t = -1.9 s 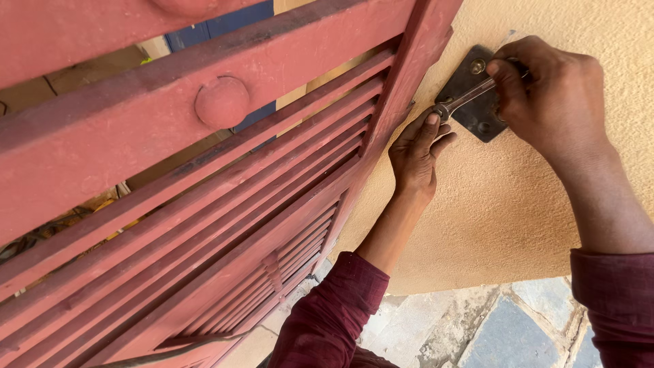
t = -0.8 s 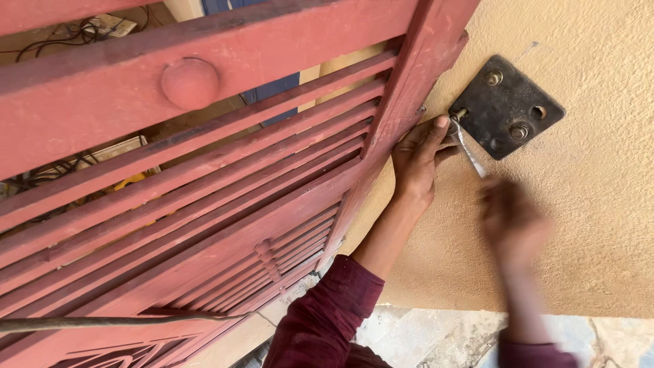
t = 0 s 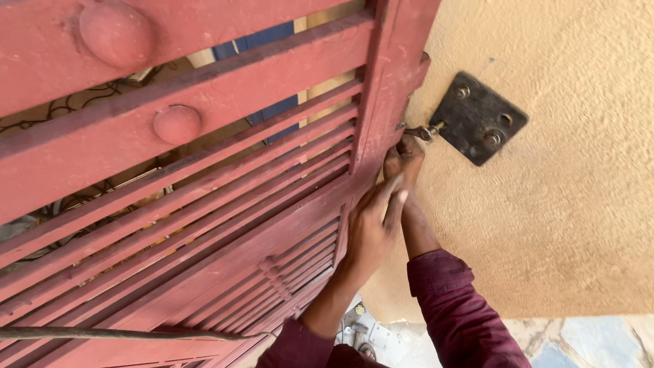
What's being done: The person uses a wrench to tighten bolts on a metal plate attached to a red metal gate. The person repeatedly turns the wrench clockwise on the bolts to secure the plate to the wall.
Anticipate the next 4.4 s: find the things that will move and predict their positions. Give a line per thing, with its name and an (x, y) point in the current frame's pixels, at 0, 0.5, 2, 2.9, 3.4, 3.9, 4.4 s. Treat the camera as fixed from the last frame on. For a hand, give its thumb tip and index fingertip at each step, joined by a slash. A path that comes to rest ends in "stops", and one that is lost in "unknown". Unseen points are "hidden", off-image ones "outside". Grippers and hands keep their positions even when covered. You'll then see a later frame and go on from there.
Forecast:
metal wrench: (411, 132) (418, 230) (430, 151) (408, 155) (413, 151) (414, 163) (424, 251)
brass-colored bolt with nut: (435, 128) (444, 146) (400, 136) (429, 149) (417, 140) (417, 140) (401, 139)
left hand: (403, 198)/(400, 181) (406, 204)/(405, 181) (400, 149)/(406, 140) (344, 255)/(343, 236) (402, 177)/(387, 146) (408, 178)/(399, 148) (392, 144)/(395, 159)
right hand: (391, 143)/(389, 140) (417, 247)/(423, 239) (437, 150)/(444, 151) (379, 167)/(372, 164) (410, 181)/(406, 173) (396, 178)/(391, 164) (444, 261)/(446, 259)

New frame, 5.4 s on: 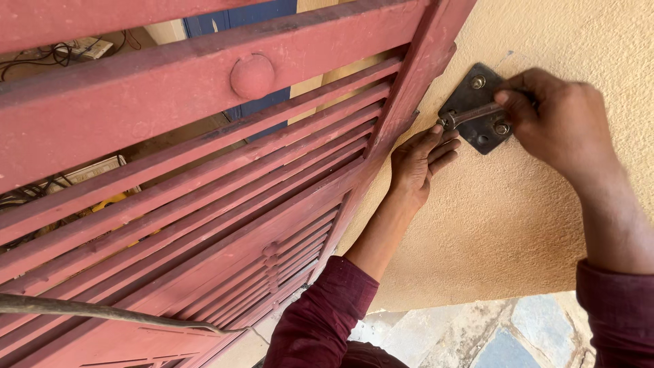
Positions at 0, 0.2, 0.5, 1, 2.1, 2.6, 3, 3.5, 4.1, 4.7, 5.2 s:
metal wrench: (484, 109) (479, 117) (476, 139) (432, 150) (492, 167) (468, 132) (466, 148) (409, 141) (414, 226) (418, 290) (512, 142)
brass-colored bolt with nut: (449, 120) (445, 119) (444, 122) (465, 144) (440, 137) (436, 136) (437, 134) (433, 139) (430, 136) (441, 135) (452, 118)
left hand: (439, 130)/(445, 130) (436, 131)/(441, 131) (431, 134)/(437, 131) (441, 194)/(437, 171) (432, 153)/(440, 146) (430, 147)/(435, 143) (424, 146)/(431, 143) (422, 197)/(411, 174) (432, 144)/(417, 153) (427, 143)/(418, 140) (430, 127)/(432, 119)
right hand: (504, 96)/(509, 95) (499, 107)/(504, 108) (501, 141)/(500, 146) (408, 170)/(408, 163) (513, 173)/(520, 171) (483, 125)/(489, 123) (488, 162)/(490, 163) (407, 177)/(393, 160) (381, 224)/(381, 221) (424, 307)/(419, 302) (528, 142)/(531, 139)

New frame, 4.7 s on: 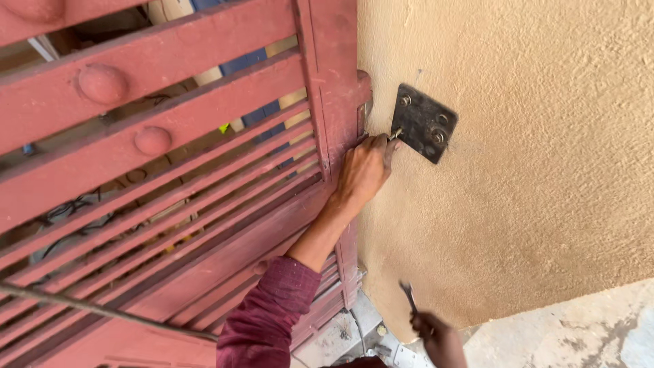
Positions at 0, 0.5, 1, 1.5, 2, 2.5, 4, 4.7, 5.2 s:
metal wrench: (412, 302) (437, 136) (410, 110) (401, 177) (396, 149) (475, 193) (441, 155) (441, 155) (446, 176)
brass-colored bolt with nut: (395, 134) (391, 116) (358, 118) (366, 139) (397, 149) (397, 149) (464, 154) (453, 152) (449, 162)
left hand: (389, 143)/(384, 141) (383, 127)/(391, 119) (386, 128)/(394, 121) (376, 169)/(375, 150) (378, 211)/(375, 192) (416, 159)/(431, 152) (433, 204)/(419, 171) (445, 176)/(426, 145) (433, 178)/(429, 157)
right hand: (417, 320)/(413, 314) (451, 134)/(457, 132) (424, 95)/(432, 96) (407, 192)/(410, 192) (379, 175)/(376, 173) (497, 195)/(502, 198) (413, 192)/(416, 175) (409, 176)/(409, 162) (409, 175)/(408, 164)

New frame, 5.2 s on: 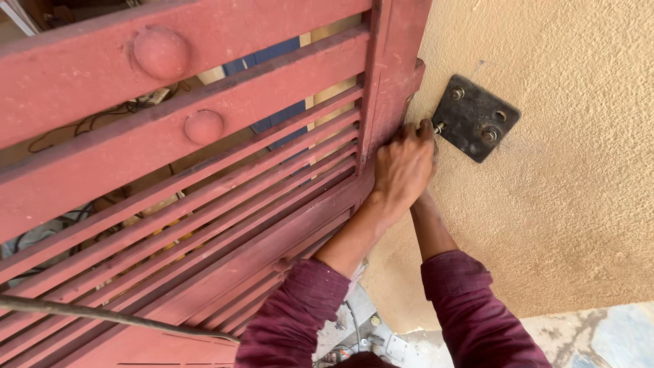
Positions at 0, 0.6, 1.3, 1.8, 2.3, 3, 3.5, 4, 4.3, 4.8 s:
metal wrench: (434, 144) (445, 169) (435, 130) (424, 134) (418, 167) (390, 124) (417, 219) (415, 136) (417, 140) (411, 180)
brass-colored bolt with nut: (438, 128) (409, 126) (404, 124) (394, 124) (412, 136) (413, 119) (403, 133) (392, 136) (395, 135) (424, 142)
left hand: (423, 145)/(419, 125) (404, 153)/(407, 141) (396, 137)/(402, 131) (392, 132)/(401, 130) (389, 163)/(390, 145) (387, 185)/(385, 170) (386, 160)/(386, 145) (382, 145)/(392, 141) (385, 144)/(396, 141) (400, 154)/(409, 145)
right hand: (399, 148)/(397, 137) (453, 187)/(456, 183) (449, 128)/(460, 132) (435, 125)/(444, 127) (423, 189)/(421, 186) (373, 149)/(368, 146) (422, 212)/(428, 207) (433, 128)/(437, 132) (437, 133)/(441, 137) (410, 201)/(414, 194)

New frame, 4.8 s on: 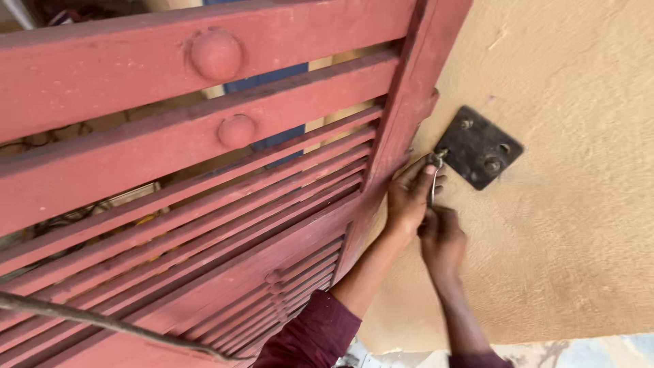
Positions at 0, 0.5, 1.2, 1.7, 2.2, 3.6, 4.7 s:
metal wrench: (432, 190) (436, 161) (413, 239) (488, 267) (490, 145) (453, 169) (487, 214)
brass-colored bolt with nut: (440, 155) (443, 156) (450, 153) (449, 146) (455, 139) (451, 139) (462, 143)
left hand: (431, 164)/(436, 157) (459, 176)/(444, 151) (461, 158)/(448, 156) (444, 159)/(443, 146) (441, 148)/(445, 141) (439, 192)/(433, 179) (446, 170)/(442, 164)
right hand: (433, 210)/(435, 204) (409, 181)/(401, 177) (410, 241)/(407, 235) (507, 281)/(511, 283) (517, 144)/(520, 144) (461, 189)/(454, 186) (509, 216)/(503, 211)

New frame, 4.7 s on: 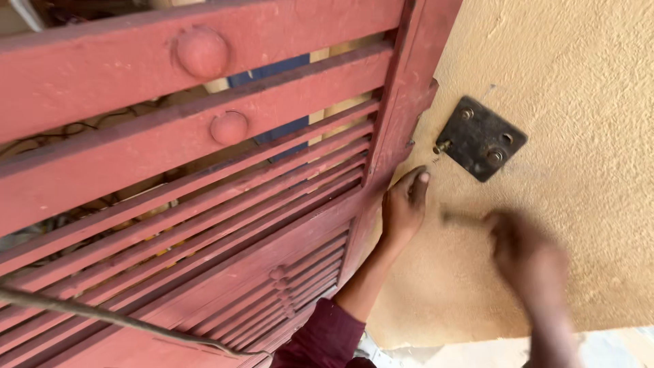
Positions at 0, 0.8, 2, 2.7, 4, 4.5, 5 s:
metal wrench: (472, 221) (464, 184) hidden (461, 343) (505, 89) (483, 82) (464, 81)
brass-colored bolt with nut: (441, 147) (436, 156) (430, 152) (426, 144) hidden hidden hidden
short bolt with nut: (467, 113) (467, 113) (467, 113) (467, 113) (467, 113) (453, 117) (457, 119)
left hand: (426, 176)/(424, 169) (425, 163)/(427, 158) (423, 162)/(419, 152) (439, 147)/(423, 158) (449, 128)/(448, 114) (450, 128)/(446, 114) (453, 129)/(453, 123)
right hand: (494, 222)/(489, 217) (481, 197)/(483, 194) (382, 162)/(376, 161) (448, 334)/(441, 327) (527, 71)/(537, 73) (497, 59)/(509, 61) (466, 51)/(481, 54)

